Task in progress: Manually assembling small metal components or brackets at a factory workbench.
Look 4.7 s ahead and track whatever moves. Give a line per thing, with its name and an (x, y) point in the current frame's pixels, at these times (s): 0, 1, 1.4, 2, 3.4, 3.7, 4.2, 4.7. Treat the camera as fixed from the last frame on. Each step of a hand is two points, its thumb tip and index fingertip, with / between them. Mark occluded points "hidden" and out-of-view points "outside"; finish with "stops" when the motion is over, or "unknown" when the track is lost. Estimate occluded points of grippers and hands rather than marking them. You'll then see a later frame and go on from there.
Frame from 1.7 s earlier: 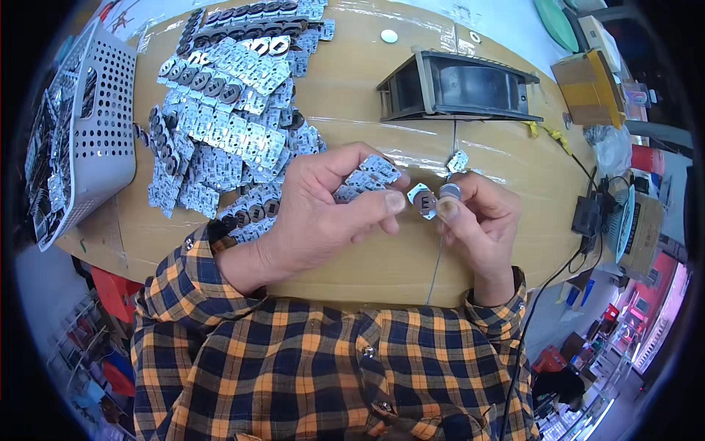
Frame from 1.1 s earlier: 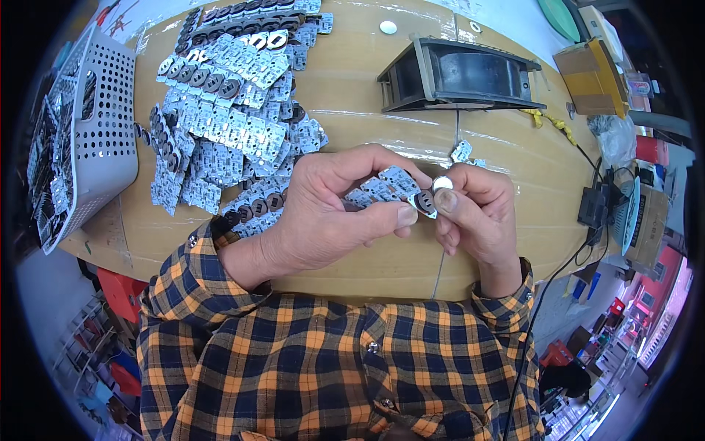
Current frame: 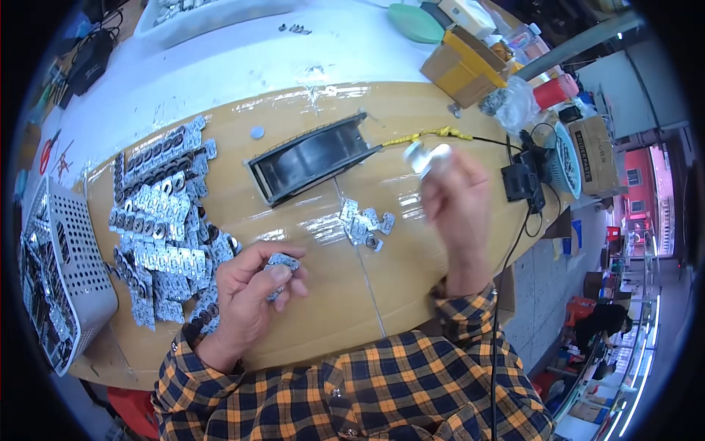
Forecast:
silver coin cell battery: (439, 154) (342, 263) (341, 267) (349, 255) (333, 235) (361, 225) (360, 229) (344, 253)
short strip of circuit boards: (280, 270) (302, 278) (311, 279) (304, 275) (303, 255) (302, 256) (302, 256) (308, 261)
small circuit board with battery holder: hidden hidden hidden (343, 263) (329, 243) (355, 233) (356, 235) hidden
left hand: (284, 268)/(300, 254) (313, 276)/(320, 266) (324, 282)/(321, 267) (316, 273)/(321, 268) (299, 259)/(301, 242) (304, 262)/(309, 244) (306, 262)/(308, 245) (309, 266)/(314, 249)
right hand: (445, 161)/(443, 178) (349, 262)/(358, 270) (338, 273)/(349, 276) (340, 251)/(347, 272) (331, 230)/(337, 252) (364, 220)/(372, 230) (368, 226)/(373, 231) (344, 256)/(349, 260)

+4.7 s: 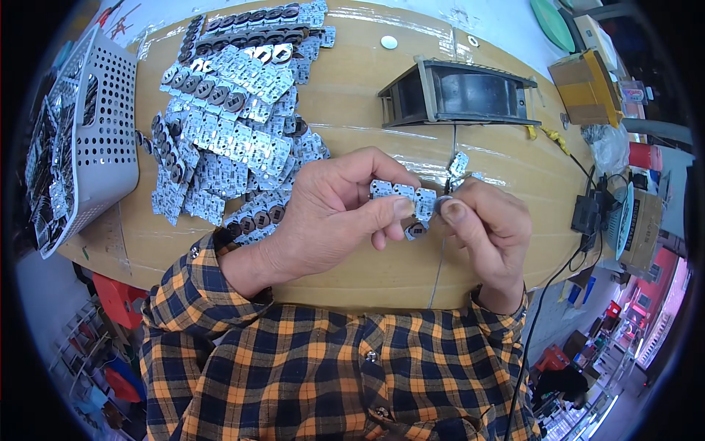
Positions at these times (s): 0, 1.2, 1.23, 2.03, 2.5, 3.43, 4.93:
silver coin cell battery: (444, 205) (430, 185) (429, 184) (462, 196) (446, 201) (433, 185) (436, 199)
short strip of circuit boards: (403, 198) (394, 180) (391, 179) (411, 190) (413, 203) (396, 177) (423, 205)
small circuit board with battery holder: hidden (421, 188) (421, 188) (442, 189) hidden hidden hidden
small circuit board with battery holder: hidden hidden hidden hidden (434, 208) (424, 191) hidden
left hand: (405, 205)/(413, 188) (389, 186)/(407, 165) (389, 186)/(406, 164) (401, 195)/(411, 176) (406, 206)/(417, 189) (391, 189)/(405, 170) (407, 206)/(415, 195)
right hand: (444, 209)/(445, 215) (432, 181)/(431, 206) (433, 181)/(431, 206) (460, 198)/(466, 202) (440, 195)/(433, 219) (436, 177)/(423, 204) (440, 189)/(431, 223)

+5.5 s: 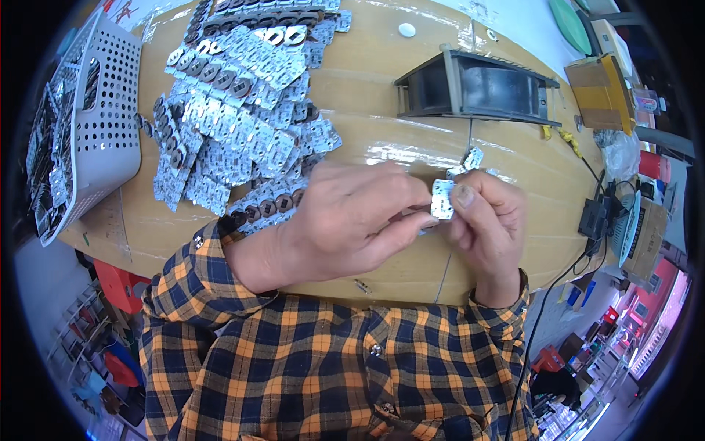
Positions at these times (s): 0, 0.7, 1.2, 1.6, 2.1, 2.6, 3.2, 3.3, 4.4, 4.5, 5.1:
silver coin cell battery: (457, 194) hidden hidden hidden (429, 225) (466, 250) (449, 242) (448, 225) (448, 181) (451, 176) (458, 176)
long strip of circuit boards: (268, 206) (268, 206) (268, 206) (275, 205) (286, 205) (414, 264) (409, 246) (406, 229) (419, 169) stops
left hand: (424, 216)/(427, 195) (321, 253)/(318, 234) (319, 230)/(314, 216) (298, 235)/(299, 221) (311, 239)/(325, 231) (408, 271)/(426, 242) (411, 256)/(421, 239) (412, 244)/(415, 228) (386, 178)/(417, 150) (386, 178)/(417, 150) (394, 184)/(412, 155)
right hand: (463, 188)/(453, 217) (450, 194)/(454, 191) (390, 261)/(388, 255) (448, 212)/(449, 212) (433, 233)/(431, 231) (475, 257)/(458, 260) (453, 256)/(458, 249) (447, 243)/(456, 236) (451, 177)/(445, 202) (452, 174)/(443, 199) (459, 172)/(451, 199)

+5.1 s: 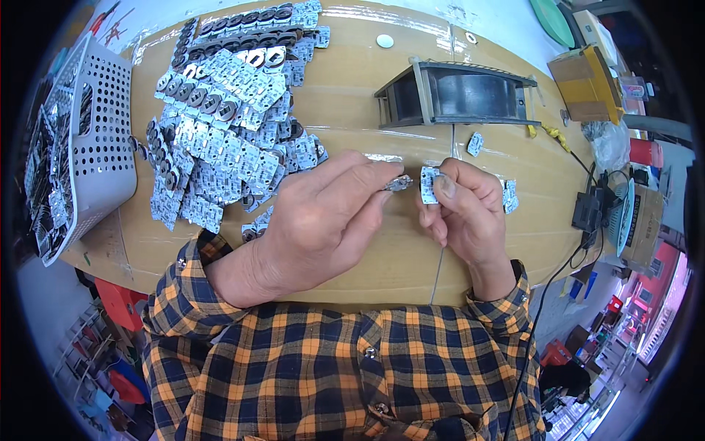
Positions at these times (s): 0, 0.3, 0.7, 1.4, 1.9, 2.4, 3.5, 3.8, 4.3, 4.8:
silver coin cell battery: (441, 183) (419, 210) (421, 217) (432, 200) (429, 195) (444, 180) (431, 189) (435, 184) (444, 186) (488, 191)
long strip of circuit boards: (397, 183) (371, 199) (376, 205) (366, 200) (370, 201) (394, 192) (391, 187) (398, 186) (410, 195) (395, 204)
small circuit board with battery holder: (430, 185) (407, 218) (409, 229) (409, 182) (412, 183) (433, 187) (421, 194) (425, 189) (434, 192) hidden
left hand: (378, 196)/(393, 168) (398, 211)/(405, 174) (402, 226)/(412, 201) (394, 193)/(398, 180) (397, 196)/(400, 187) (394, 201)/(401, 181) (385, 197)/(399, 174) (382, 196)/(399, 175) (379, 197)/(400, 177) (392, 199)/(381, 176)
right hand: (442, 179)/(435, 206) (421, 205)/(422, 226) (417, 222)/(421, 236) (425, 201)/(420, 209) (428, 198)/(422, 204) (447, 176)/(434, 200) (435, 181)/(427, 207) (438, 178)/(430, 204) (448, 179)/(439, 205) (496, 186)/(494, 206)

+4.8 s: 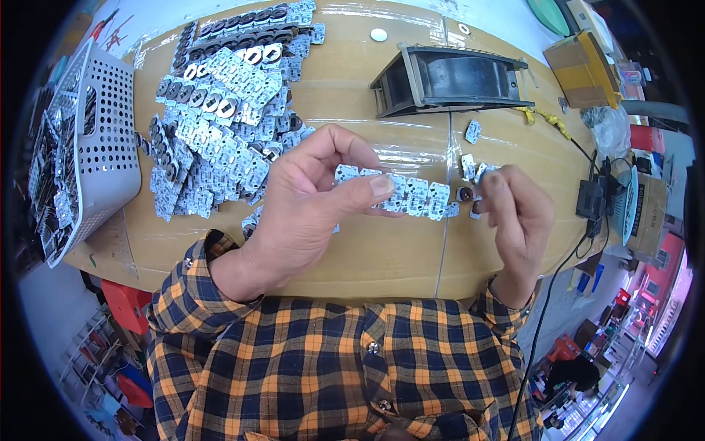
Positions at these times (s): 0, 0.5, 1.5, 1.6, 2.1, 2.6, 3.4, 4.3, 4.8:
silver coin cell battery: (488, 179) (439, 199) (433, 172) (434, 175) (455, 167) (429, 204) (428, 173) (457, 181) (438, 185)
long strip of circuit boards: (393, 192) (386, 199) (398, 175) (396, 170) (380, 183) (383, 200) (393, 184) stops
small circuit board with battery holder: hidden hidden (422, 175) (423, 179) (442, 182) hidden hidden hidden hidden
small circuit board with battery holder: hidden hidden hidden hidden hidden hidden (419, 181) (445, 181) hidden
left hand: (390, 186)/(378, 165) (396, 201)/(394, 178) (379, 179)/(395, 161) (381, 180)/(393, 161) (390, 192)/(394, 177) (388, 205)/(395, 199) (388, 191)/(403, 170) (395, 194)/(411, 176) (398, 189)/(401, 176)
right hand: (495, 173)/(494, 194) (443, 192)/(436, 212) (432, 167)/(430, 196) (435, 167)/(430, 196) (457, 165)/(460, 185) (425, 205)/(430, 215) (433, 167)/(424, 193) (456, 179)/(454, 191) (435, 179)/(432, 204)

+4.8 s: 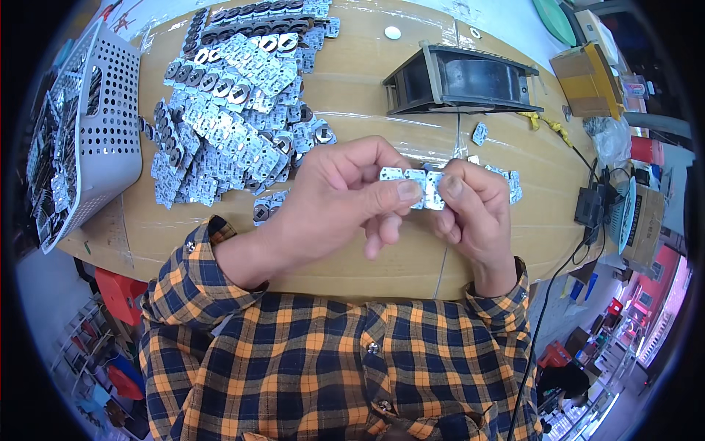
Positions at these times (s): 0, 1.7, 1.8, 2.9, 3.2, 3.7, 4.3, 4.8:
long strip of circuit boards: (404, 185) (413, 191) (414, 190) (410, 181) (412, 178) (414, 186) (419, 191) (428, 198)
small circuit board with battery holder: (434, 191) (440, 162) stops
small circuit board with battery holder: hidden hidden hidden (435, 177) (427, 181) (431, 186) (439, 238) (439, 238)
left hand: (407, 186)/(410, 173) (410, 200)/(416, 190) (410, 199)/(415, 189) (406, 186)/(417, 167) (399, 184)/(414, 170) (398, 189)/(414, 176) (409, 192)/(420, 177) (412, 200)/(422, 187)
right hand: (444, 177)/(438, 203) (443, 186)/(439, 206) (444, 184)/(438, 206) (450, 165)/(439, 199) (443, 168)/(436, 199) (449, 165)/(446, 196) (448, 180)/(444, 199) (445, 179)/(435, 216)

